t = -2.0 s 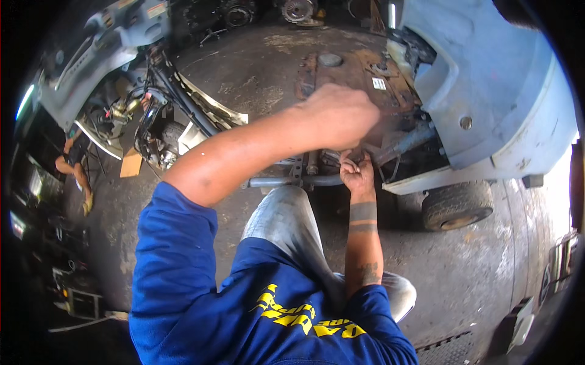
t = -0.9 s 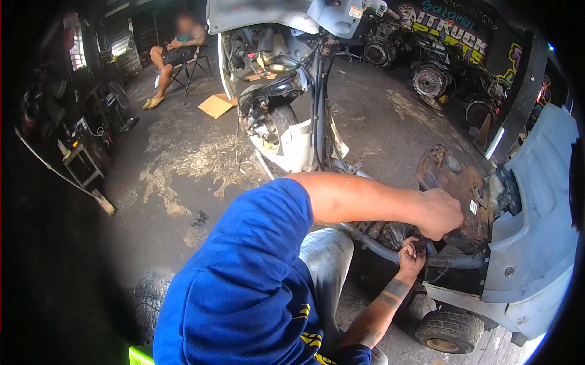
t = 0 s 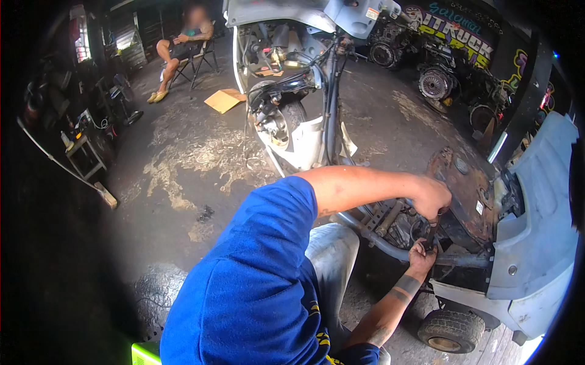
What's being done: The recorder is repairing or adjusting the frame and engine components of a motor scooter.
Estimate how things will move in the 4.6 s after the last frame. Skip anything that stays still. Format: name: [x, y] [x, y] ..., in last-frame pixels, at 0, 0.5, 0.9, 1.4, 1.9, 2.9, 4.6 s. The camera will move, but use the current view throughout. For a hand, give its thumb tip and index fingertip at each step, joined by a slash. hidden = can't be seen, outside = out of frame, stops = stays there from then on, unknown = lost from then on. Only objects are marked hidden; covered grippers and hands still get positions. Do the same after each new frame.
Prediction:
long black-handled socket wrench: [431, 230] [426, 226] [424, 222] [424, 220] [426, 218] [428, 221] [413, 225]
left hand: [433, 227]/[436, 214] [425, 238]/[423, 246] [437, 241]/[434, 246] [436, 246]/[431, 251] [433, 237]/[429, 249] [436, 243]/[433, 249] [420, 252]/[425, 249]

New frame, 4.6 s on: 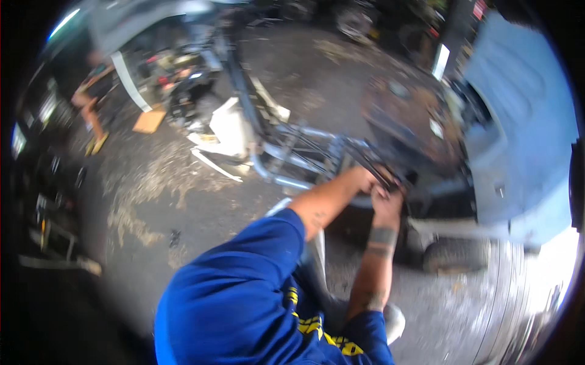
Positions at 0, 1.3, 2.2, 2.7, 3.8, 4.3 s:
long black-handled socket wrench: [373, 171] [394, 249] [411, 319] [411, 309] [410, 299] [407, 306]
left hand: [391, 195]/[395, 191] [394, 176]/[392, 182] [393, 170]/[399, 176] [393, 168]/[395, 177] [380, 158]/[386, 155] [382, 172]/[389, 176]
right hand: [403, 181]/[401, 180] [414, 271]/[406, 264] [446, 321]/[448, 319] [440, 307]/[445, 303] [448, 290]/[437, 291] [432, 297]/[446, 292]

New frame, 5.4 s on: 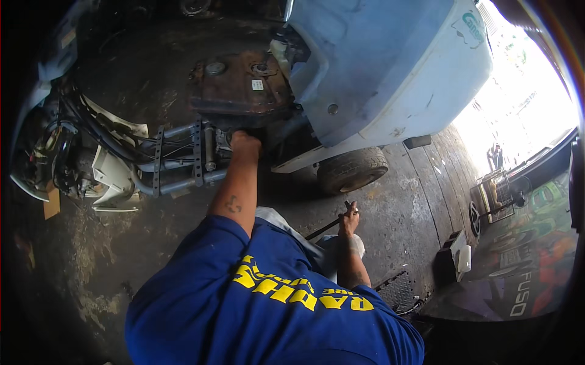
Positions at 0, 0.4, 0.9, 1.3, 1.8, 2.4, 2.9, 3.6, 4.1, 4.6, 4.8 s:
left hand: [238, 130]/[244, 129] [240, 133]/[244, 133] [243, 135]/[244, 136] [242, 129]/[244, 132] [254, 139]/[246, 135] [257, 143]/[245, 138] [236, 142]/[239, 135] [245, 131]/[249, 129] [238, 137]/[244, 136] [241, 137]/[245, 137] [247, 137]/[249, 137]

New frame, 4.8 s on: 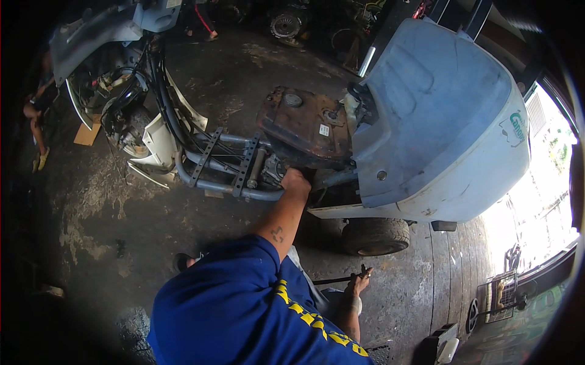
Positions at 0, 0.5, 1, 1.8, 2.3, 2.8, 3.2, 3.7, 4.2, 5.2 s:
left hand: [295, 172]/[296, 173] [292, 171]/[295, 170] [288, 162]/[292, 160] [291, 162]/[297, 165] [290, 163]/[296, 168] [293, 161]/[297, 169] [291, 160]/[294, 167] [284, 151]/[290, 159] [301, 160]/[294, 166] [288, 193]/[284, 181]

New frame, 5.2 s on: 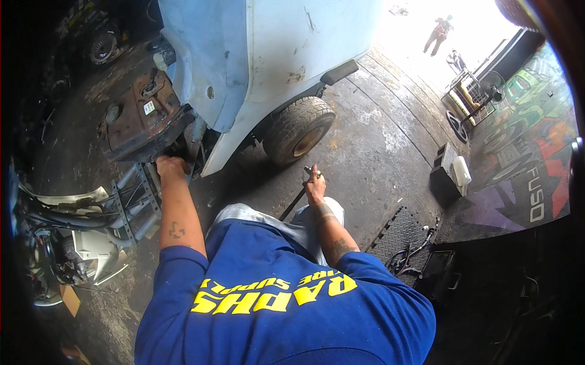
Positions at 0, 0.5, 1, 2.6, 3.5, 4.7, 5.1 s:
left hand: [191, 173]/[181, 166] [188, 175]/[180, 165] [184, 175]/[177, 168] [188, 164]/[182, 164] [156, 151]/[164, 145] [160, 151]/[170, 148] [162, 150]/[171, 144]

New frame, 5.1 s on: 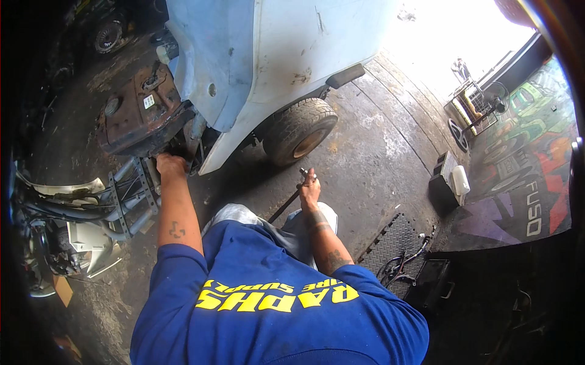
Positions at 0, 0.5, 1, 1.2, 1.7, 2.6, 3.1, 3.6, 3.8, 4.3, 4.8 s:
long black-handled socket wrench: [286, 204] [287, 204] [283, 205] [289, 203] [290, 200] [220, 225] [150, 267] hidden hidden hidden hidden
small black engine part: hidden hidden [170, 173] [174, 168] [157, 157] [161, 158] [133, 240] hidden hidden hidden hidden
left hand: [160, 144]/[170, 138] [162, 145]/[170, 141] [155, 169]/[164, 161] [161, 169]/[165, 159] [160, 149]/[155, 152] [166, 162]/[161, 166] [145, 250]/[141, 247] [167, 295]/[167, 293] [180, 314]/[180, 312] [163, 307]/[164, 306] [163, 308]/[163, 307]
right hand: [311, 170]/[304, 180] [310, 169]/[305, 181] [305, 168]/[301, 180] [314, 171]/[307, 180] [309, 169]/[307, 169] [212, 181]/[218, 175] [129, 223]/[132, 237] [170, 262]/[169, 262] [165, 262]/[166, 263] [152, 290]/[160, 295] [166, 289]/[171, 292]

